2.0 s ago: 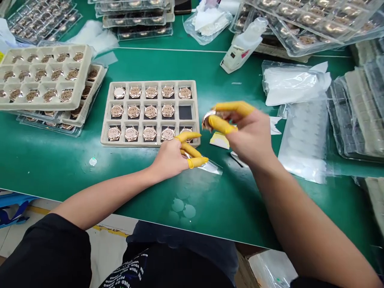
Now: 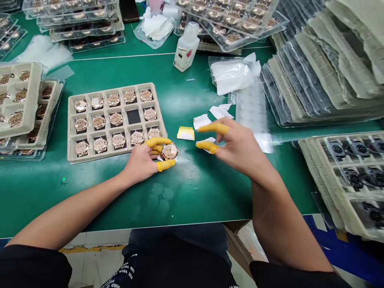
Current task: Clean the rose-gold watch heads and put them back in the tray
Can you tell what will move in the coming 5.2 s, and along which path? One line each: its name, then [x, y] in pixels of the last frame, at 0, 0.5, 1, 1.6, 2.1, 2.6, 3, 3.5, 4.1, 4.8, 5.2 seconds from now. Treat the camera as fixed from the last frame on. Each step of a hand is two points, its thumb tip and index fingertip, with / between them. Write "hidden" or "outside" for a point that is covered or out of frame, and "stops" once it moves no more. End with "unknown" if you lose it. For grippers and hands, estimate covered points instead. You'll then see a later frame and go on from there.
rose-gold watch head: [170, 151] [164, 151] [166, 150] [167, 148] [168, 149] [165, 144] [169, 149] stops
small white cleaning wipe: [208, 144] [167, 147] [164, 146] [191, 124] stops
left hand: [175, 164]/[172, 145] [173, 162]/[170, 142] [173, 162]/[171, 142] [173, 161]/[167, 141] [173, 162]/[168, 142] [173, 156]/[165, 136] [174, 163]/[173, 141] stops
right hand: [194, 146]/[193, 135] [170, 149]/[167, 149] [172, 148]/[168, 148] [179, 151]/[174, 138] [185, 148]/[184, 146] [191, 149]/[192, 150] [168, 150]/[176, 150] [167, 146]/[175, 149] [170, 143]/[177, 145] [185, 137]/[183, 129] [187, 137]/[189, 138]

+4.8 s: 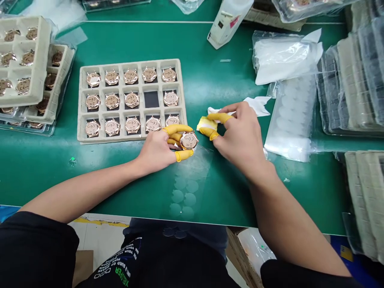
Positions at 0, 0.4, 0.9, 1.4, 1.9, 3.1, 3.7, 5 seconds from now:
rose-gold watch head: [189, 141] [187, 139] [185, 140] [183, 142] [190, 142] [158, 101] hidden [151, 100]
rose-gold watch head: [131, 100] [131, 100] [131, 100] [131, 100] [131, 100] [131, 100] hidden [186, 140]
small yellow and white scraper card: [206, 125] [216, 133] [197, 137] [187, 141] hidden [213, 128] stops
small white cleaning wipe: [215, 111] [215, 111] [215, 111] [215, 111] [215, 111] hidden hidden [205, 135]
left hand: [192, 157]/[193, 133] [192, 156]/[191, 132] [191, 156]/[189, 132] [188, 156]/[189, 134] [191, 156]/[195, 135] [189, 156]/[197, 145] [190, 157]/[196, 143] [190, 154]/[191, 133]
right hand: [207, 129]/[206, 119] [214, 130]/[216, 131] [202, 147]/[200, 144] [200, 141]/[184, 146] [203, 133]/[204, 115] [156, 101]/[159, 95] unknown

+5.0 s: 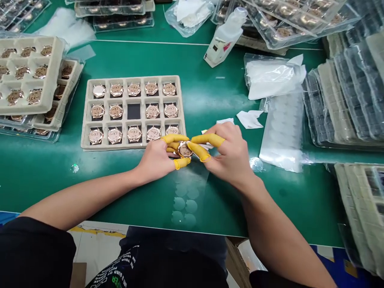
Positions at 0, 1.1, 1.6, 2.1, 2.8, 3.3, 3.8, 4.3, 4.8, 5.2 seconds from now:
rose-gold watch head: [185, 150] [193, 162] [195, 166] [195, 165] [190, 155] stops
small white cleaning wipe: [203, 146] [210, 125] stops
left hand: [189, 163]/[190, 143] [191, 171]/[198, 154] [192, 173]/[200, 159] [192, 175]/[200, 158] [192, 170]/[194, 148] stops
right hand: [190, 149]/[188, 148] [203, 157]/[197, 153] [207, 154]/[200, 151] [202, 147]/[198, 145] [211, 141]/[209, 143] [194, 152]/[194, 157] [195, 153]/[194, 155] [193, 151]/[193, 154] [194, 152]/[193, 154] [223, 132]/[223, 145]

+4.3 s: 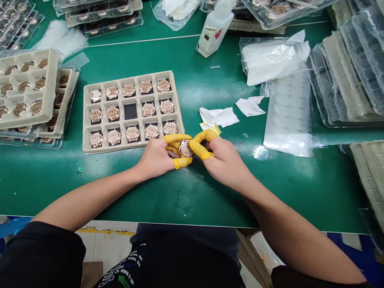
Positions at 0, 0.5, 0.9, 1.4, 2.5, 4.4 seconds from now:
rose-gold watch head: [113, 113] [113, 113] [113, 113] [113, 113] [113, 113] [109, 120]
small yellow and white scraper card: [211, 128] [211, 128] [211, 128] [209, 129] [188, 148] [216, 124]
left hand: [189, 164]/[192, 140] [189, 164]/[192, 139] [191, 163]/[191, 141] [191, 162]/[191, 140] [187, 160]/[186, 137] [184, 158]/[189, 155]
right hand: [191, 145]/[192, 148] [192, 145]/[192, 148] [219, 122]/[221, 135] [215, 139]/[219, 133] [203, 148]/[192, 151] [124, 119]/[124, 117]

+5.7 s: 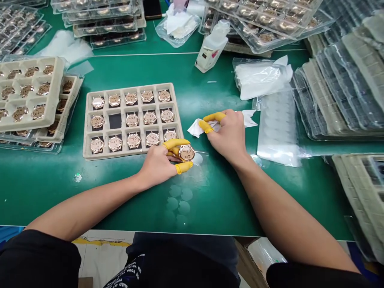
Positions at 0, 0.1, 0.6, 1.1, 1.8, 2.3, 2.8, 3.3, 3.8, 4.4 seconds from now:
small white cleaning wipe: [197, 128] [201, 129] [213, 140] [221, 127] [190, 157] [198, 149] hidden hidden hidden [207, 132]
right hand: [207, 122]/[206, 120] [213, 120]/[212, 119] [222, 137]/[219, 135] [222, 128]/[226, 128] [193, 156]/[188, 156] [194, 148]/[193, 149] [192, 152]/[191, 154] [191, 151]/[191, 154] [191, 149]/[189, 150] [209, 151]/[200, 138]

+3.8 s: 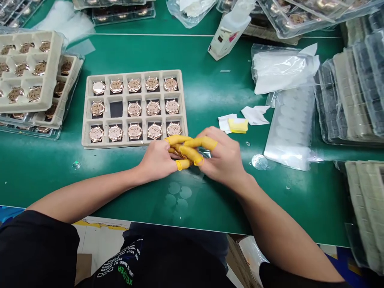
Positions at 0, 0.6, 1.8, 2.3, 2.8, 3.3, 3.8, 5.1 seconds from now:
rose-gold watch head: [182, 150] [189, 153] [187, 146] [188, 149] stops
small white cleaning wipe: hidden [212, 127] [212, 127] [212, 127] [212, 127] [212, 127] [207, 129] [209, 104]
right hand: [193, 144]/[191, 144] [212, 147]/[205, 132] [217, 149]/[216, 151] [192, 150]/[196, 150] [193, 150]/[196, 149] [191, 150]/[196, 149] [211, 135]/[215, 135] unknown

